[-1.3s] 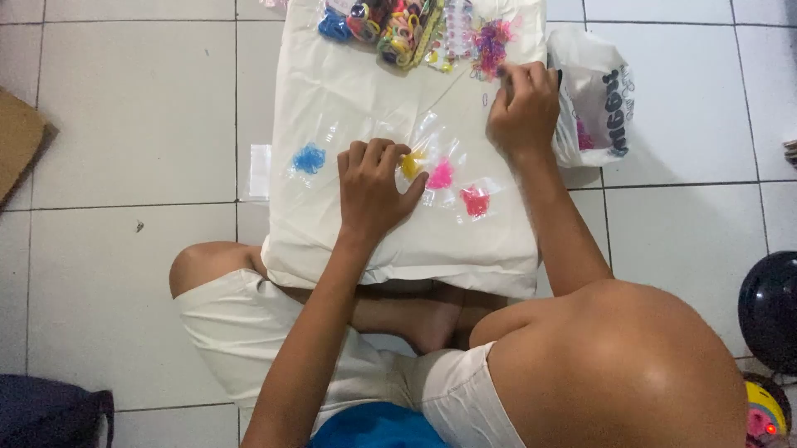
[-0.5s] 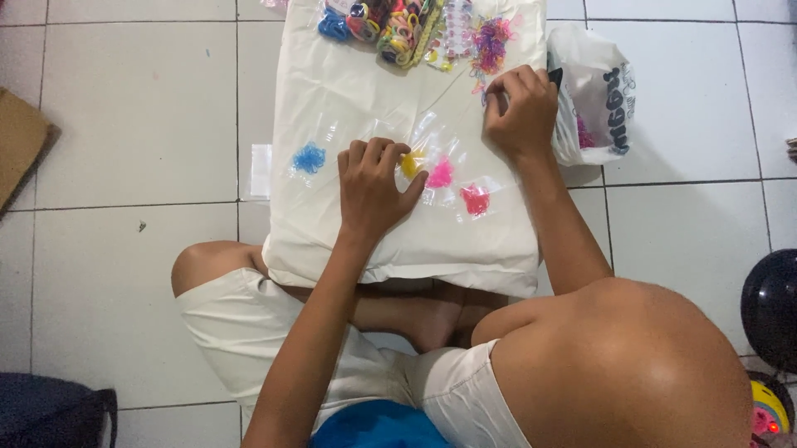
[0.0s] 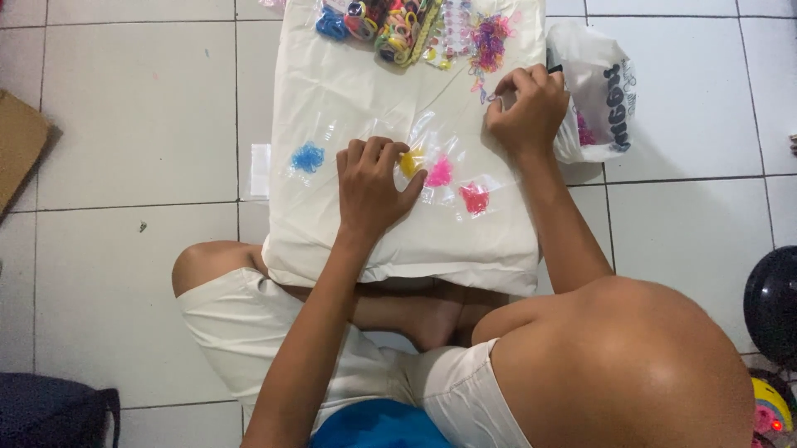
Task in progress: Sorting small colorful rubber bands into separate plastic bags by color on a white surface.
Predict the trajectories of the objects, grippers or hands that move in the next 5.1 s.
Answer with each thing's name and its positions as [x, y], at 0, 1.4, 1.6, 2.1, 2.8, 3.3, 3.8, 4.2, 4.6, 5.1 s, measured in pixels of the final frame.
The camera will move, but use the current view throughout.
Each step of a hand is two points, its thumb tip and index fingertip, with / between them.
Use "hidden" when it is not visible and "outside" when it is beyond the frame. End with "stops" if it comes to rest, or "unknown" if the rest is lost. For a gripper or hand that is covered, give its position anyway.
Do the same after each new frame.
right hand: [506, 101]/[501, 97] [491, 91]/[492, 93] [494, 92]/[494, 92] [498, 95]/[495, 94] [488, 94]/[487, 99] [492, 95]/[489, 97] [493, 91]/[489, 83] [498, 94]/[494, 96] [500, 97]/[492, 98] [491, 94]/[488, 95]

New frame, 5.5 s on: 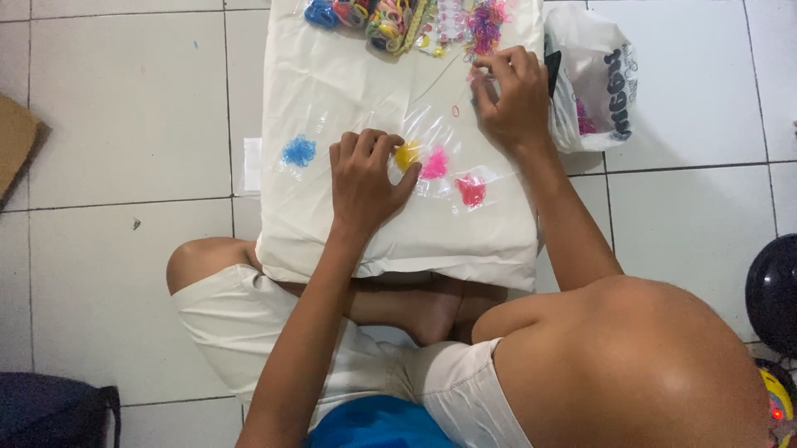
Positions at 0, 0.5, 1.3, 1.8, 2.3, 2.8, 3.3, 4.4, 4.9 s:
clear bag of blue rubber bands: [299, 151] [299, 151] [299, 151] [299, 151] [299, 153] [336, 160] [420, 171] [427, 183] [433, 188]
left hand: [412, 163]/[398, 146] [412, 163]/[398, 146] [412, 162]/[398, 144] [386, 148]/[360, 125] [309, 154]/[290, 142] [354, 157]/[328, 139] [436, 179]/[418, 146] [441, 190]/[427, 154] [445, 204]/[439, 164]
right hand: [479, 79]/[477, 63] [483, 83]/[478, 74] [493, 81]/[491, 83] [480, 103]/[477, 102] [480, 95]/[477, 97] [477, 86]/[477, 88] [480, 82]/[477, 84] [470, 150]/[456, 160] [480, 200]/[449, 190]

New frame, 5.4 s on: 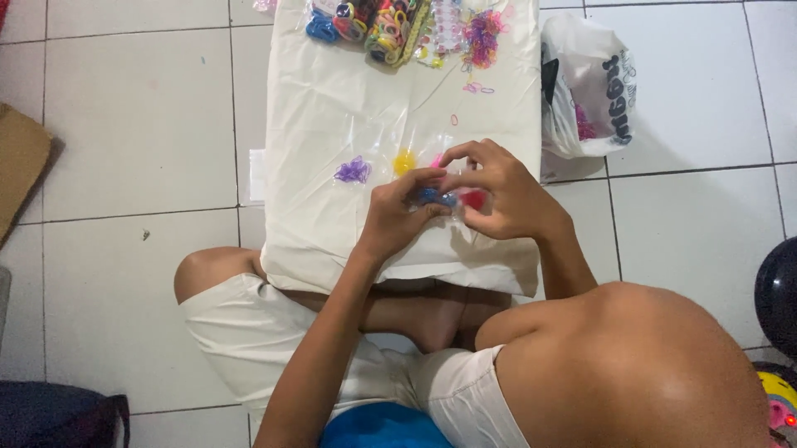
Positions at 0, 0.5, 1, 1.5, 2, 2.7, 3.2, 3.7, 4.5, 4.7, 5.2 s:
clear bag of blue rubber bands: [433, 197] [400, 178] [311, 165] stops
small pink rubber bands: [472, 87] [472, 87] [472, 87] [472, 87] [472, 87] [462, 100] [464, 100] [460, 109] [464, 126] [458, 126] [456, 140]
left hand: [449, 208]/[443, 170] [419, 180]/[395, 156] [326, 171]/[297, 142] [328, 169]/[277, 129] [325, 169]/[282, 132] [321, 162]/[305, 145] [327, 162]/[303, 141] [435, 192]/[410, 164] stops
right hand: [464, 210]/[441, 196] [491, 99]/[488, 83] [482, 87]/[481, 86] [482, 94]/[475, 78] [489, 81]/[486, 75] [474, 98]/[468, 99] [471, 96]/[473, 99] [466, 105]/[466, 108] [463, 123]/[468, 127] [462, 123]/[460, 128] [464, 137]/[459, 140]

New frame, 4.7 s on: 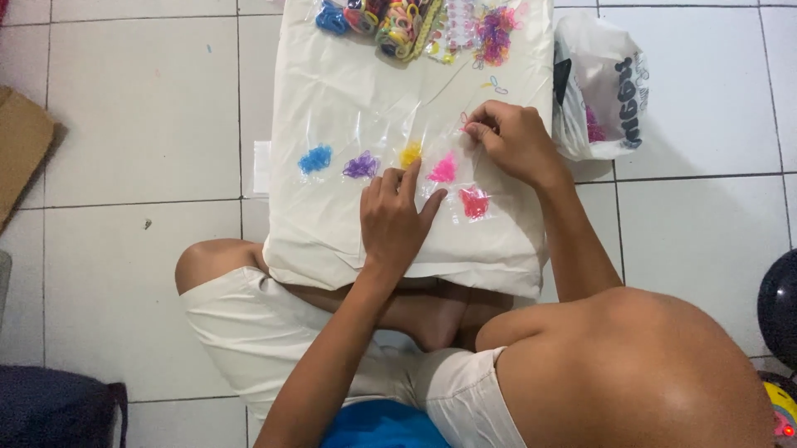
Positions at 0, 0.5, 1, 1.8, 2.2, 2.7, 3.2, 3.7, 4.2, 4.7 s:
clear bag of pink rubber bands: [443, 169] [445, 170] [448, 150] [430, 199] [433, 203] [428, 209] [437, 191] [438, 190] [447, 187] [447, 183]
clear bag of red rubber bands: [473, 203] [473, 203] [473, 203] [473, 203] [473, 203] [473, 203] [473, 203] [474, 201] [486, 189] [488, 197]
small pink rubber bands: [468, 128] [466, 143] [478, 146] hidden hidden hidden hidden hidden hidden hidden
left hand: [445, 188]/[417, 159] [444, 189]/[419, 161] [455, 194]/[415, 152] [439, 208]/[430, 184] [439, 212]/[432, 191] [439, 220]/[436, 193] [441, 213]/[432, 194] [436, 201]/[424, 171] [447, 209]/[439, 187] [449, 212]/[436, 184]
right hand: [472, 125]/[469, 129] [474, 139]/[468, 142] [478, 138]/[475, 143] [467, 180]/[463, 182] [458, 179]/[452, 193] [446, 224]/[446, 206] [454, 182]/[453, 175] [476, 216]/[482, 190] [501, 175]/[522, 150] [523, 170]/[525, 172]

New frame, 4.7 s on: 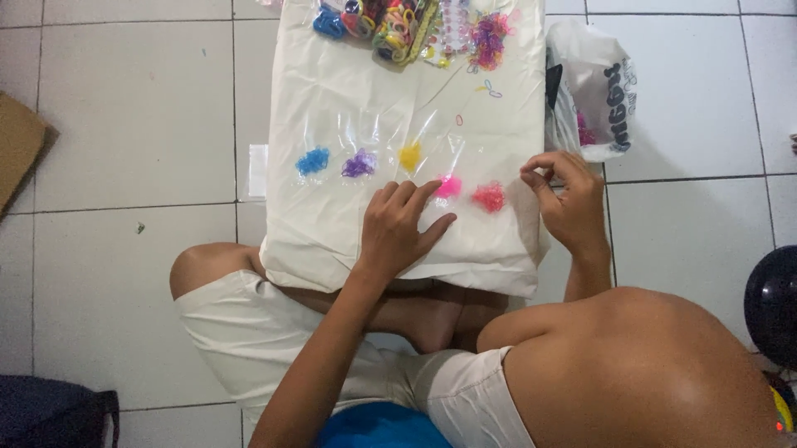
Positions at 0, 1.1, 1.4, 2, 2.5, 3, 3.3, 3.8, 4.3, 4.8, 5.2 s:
clear bag of red rubber bands: [488, 195] [461, 194] [462, 196] [464, 196] [478, 199] stops
small red rubber band: [460, 119] [461, 120] [501, 145] [489, 182] hidden hidden hidden hidden hidden hidden hidden
small yellow rubber band: [479, 88] [479, 88] [479, 88] [479, 88] [479, 88] [480, 86] [481, 85] [478, 92] [474, 100] [469, 109] [455, 116]
left hand: [449, 211]/[437, 182] [470, 207]/[464, 178] [469, 206]/[466, 179] [470, 208]/[465, 177] [476, 218]/[477, 195] [475, 215]/[480, 191] [409, 167]/[401, 148] [410, 167]/[391, 142] [400, 166]/[396, 156] [412, 170]/[404, 155] [414, 165]/[406, 156]
right hand: [522, 168]/[524, 171] [466, 125]/[467, 118] [506, 146]/[504, 146] [495, 182]/[493, 183] [505, 100]/[508, 76] [491, 80]/[493, 79] [495, 86]/[492, 86] [485, 88]/[486, 92] [484, 93]/[486, 94] [470, 102]/[476, 109] [462, 110]/[457, 115]

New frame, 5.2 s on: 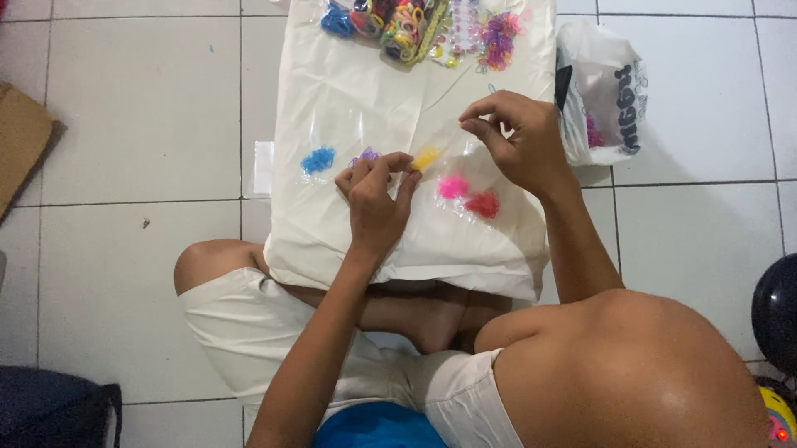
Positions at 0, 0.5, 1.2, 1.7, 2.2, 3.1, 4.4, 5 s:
clear bag of yellow rubber bands: [426, 158] [431, 163] [426, 181] [419, 184] [405, 178] [418, 178] stops
small yellow rubber band: [461, 121] [450, 139] hidden hidden hidden hidden hidden hidden
left hand: [418, 168]/[410, 159] [421, 169]/[414, 160] [434, 186]/[428, 164] [436, 189]/[428, 166] [424, 177]/[411, 157] [424, 181]/[401, 141] [443, 189]/[424, 156] [444, 189]/[440, 159]
right hand: [467, 114]/[462, 119] [460, 128]/[454, 131] [476, 177]/[451, 168] [466, 154]/[451, 125] [496, 75]/[514, 39] [493, 104]/[494, 98] [496, 109]/[498, 109] [490, 140]/[494, 139]

